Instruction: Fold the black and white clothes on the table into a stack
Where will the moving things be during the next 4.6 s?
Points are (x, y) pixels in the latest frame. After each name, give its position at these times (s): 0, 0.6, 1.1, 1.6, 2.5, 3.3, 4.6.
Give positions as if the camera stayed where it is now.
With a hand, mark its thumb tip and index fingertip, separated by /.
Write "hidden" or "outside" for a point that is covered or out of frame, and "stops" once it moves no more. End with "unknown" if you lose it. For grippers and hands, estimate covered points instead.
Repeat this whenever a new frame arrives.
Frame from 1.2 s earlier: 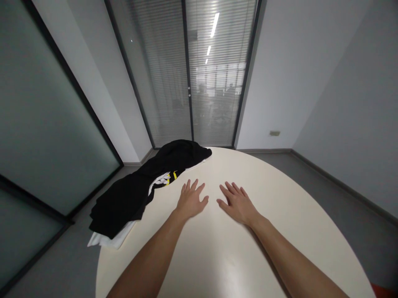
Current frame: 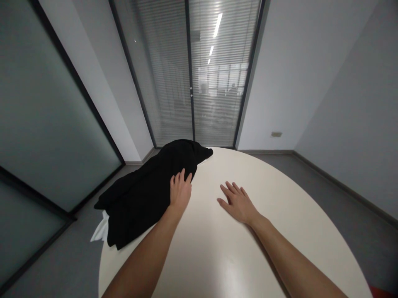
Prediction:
black T-shirt with pink lettering: (154, 190) (166, 192) (168, 194) (175, 203) (185, 204) (184, 202) (194, 197)
left hand: (190, 184)/(192, 174) (217, 198)/(214, 199) (207, 195)/(205, 194) (223, 209)/(217, 187) (219, 211)/(223, 205) (217, 200)/(224, 196) (197, 205)/(192, 180)
right hand: (219, 199)/(221, 186) (226, 188)/(223, 180) (222, 191)/(218, 181) unknown

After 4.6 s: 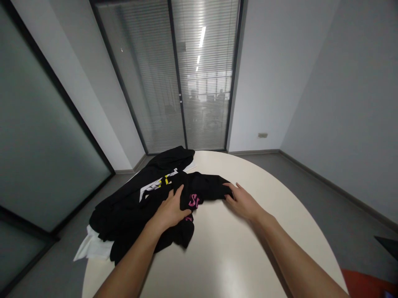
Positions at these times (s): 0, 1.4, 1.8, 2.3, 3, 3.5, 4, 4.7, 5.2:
black T-shirt with pink lettering: (185, 201) (192, 199) (193, 185) (195, 183) (199, 186) (200, 187) (199, 187) stops
left hand: (188, 209)/(183, 185) (188, 206)/(193, 194) (173, 186)/(175, 182) (176, 186)/(176, 182) (183, 193)/(176, 180) (171, 184)/(172, 182) (173, 186)/(172, 182) (171, 181)/(171, 182) (191, 208)/(193, 191)
right hand: (226, 195)/(220, 186) (237, 187)/(235, 182) (223, 200)/(222, 195) (256, 176)/(254, 172) (229, 203)/(226, 188) (250, 179)/(250, 177) (230, 194)/(227, 182) (243, 180)/(240, 177) (228, 188)/(229, 173)

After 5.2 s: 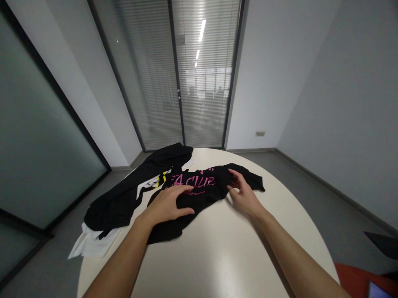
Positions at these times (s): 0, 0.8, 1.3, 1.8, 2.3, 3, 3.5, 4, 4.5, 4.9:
black T-shirt with pink lettering: (199, 187) (202, 188) (202, 187) (202, 186) (202, 189) (201, 195) (200, 191) (199, 190) (202, 188) (201, 186)
left hand: (190, 205)/(192, 188) (191, 195)/(197, 193) (203, 215)/(202, 212) (198, 196)/(201, 195) (204, 209)/(203, 194) (198, 227)/(205, 228) (202, 235)/(205, 197) (205, 221)/(203, 211) (197, 205)/(200, 203) (186, 189)/(188, 187)
right hand: (228, 185)/(229, 170) (229, 188)/(230, 169) (233, 186)/(229, 185) (213, 205)/(208, 193) (234, 179)/(236, 174) (239, 185)/(235, 189) (248, 174)/(245, 177) (249, 173)/(246, 175) (245, 180)/(241, 174) (234, 192)/(229, 184)

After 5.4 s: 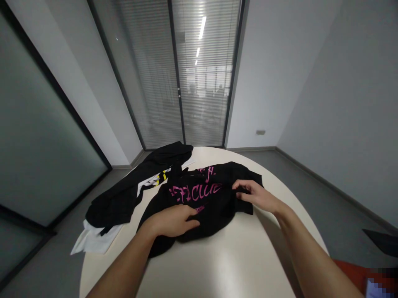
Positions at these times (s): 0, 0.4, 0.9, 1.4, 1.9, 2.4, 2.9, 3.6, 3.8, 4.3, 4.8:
black T-shirt with pink lettering: (200, 197) (206, 215) (204, 221) (203, 223) (203, 224) (203, 224) (202, 221) (201, 221) (201, 221) (201, 219) (203, 215)
left hand: (199, 223)/(193, 229) (212, 240)/(210, 242) (181, 196)/(181, 180) (174, 186)/(169, 186) (165, 186)/(168, 176) (168, 179)/(166, 174) (181, 185)/(179, 172) (155, 174)/(159, 167) (162, 178)/(164, 172) (158, 157)/(158, 156) (171, 169)/(167, 157)
right hand: (235, 194)/(234, 194) (242, 220)/(233, 222) (237, 191)/(233, 179) (237, 203)/(254, 211) (250, 184)/(250, 178) (258, 176)/(259, 185) (240, 163)/(242, 163) (245, 177)/(237, 172) (236, 182)/(242, 184) (237, 155)/(236, 154) (232, 170)/(234, 162)

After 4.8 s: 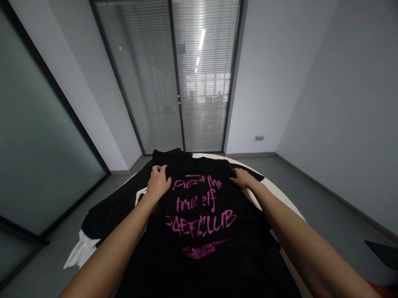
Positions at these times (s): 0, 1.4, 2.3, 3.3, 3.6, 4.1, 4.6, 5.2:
black T-shirt with pink lettering: (201, 225) (198, 226) (200, 226) (200, 217) (200, 213) (200, 210) (200, 204) (200, 204)
left hand: (170, 177)/(166, 165) (148, 195)/(148, 188) (147, 202)/(136, 201) (145, 197)/(147, 180) (149, 202)/(148, 184) (145, 191)/(145, 181) (150, 204)/(146, 188) (147, 209)/(139, 199)
right hand: (231, 178)/(233, 170) (246, 184)/(258, 172) (255, 198)/(259, 195) (259, 198)/(250, 179) (253, 195)/(258, 189) (265, 220)/(263, 211) (254, 214)/(260, 210) (271, 224)/(263, 215)

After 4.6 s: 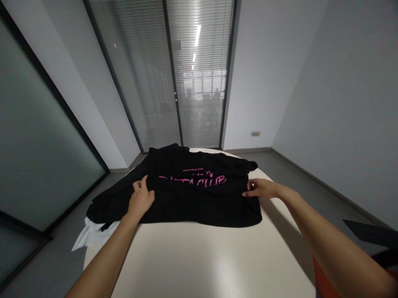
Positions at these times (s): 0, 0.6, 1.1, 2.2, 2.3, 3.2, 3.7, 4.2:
black T-shirt with pink lettering: (196, 189) (196, 189) (195, 198) (197, 207) (197, 207) (199, 214) (200, 215) (197, 215)
left hand: (151, 190)/(147, 177) (148, 195)/(140, 187) (141, 209)/(140, 199) outside/(215, 275) outside/(237, 268) outside (167, 186)/(166, 181) (164, 183)/(167, 186)
right hand: (244, 196)/(250, 192) (259, 202)/(252, 196) unknown

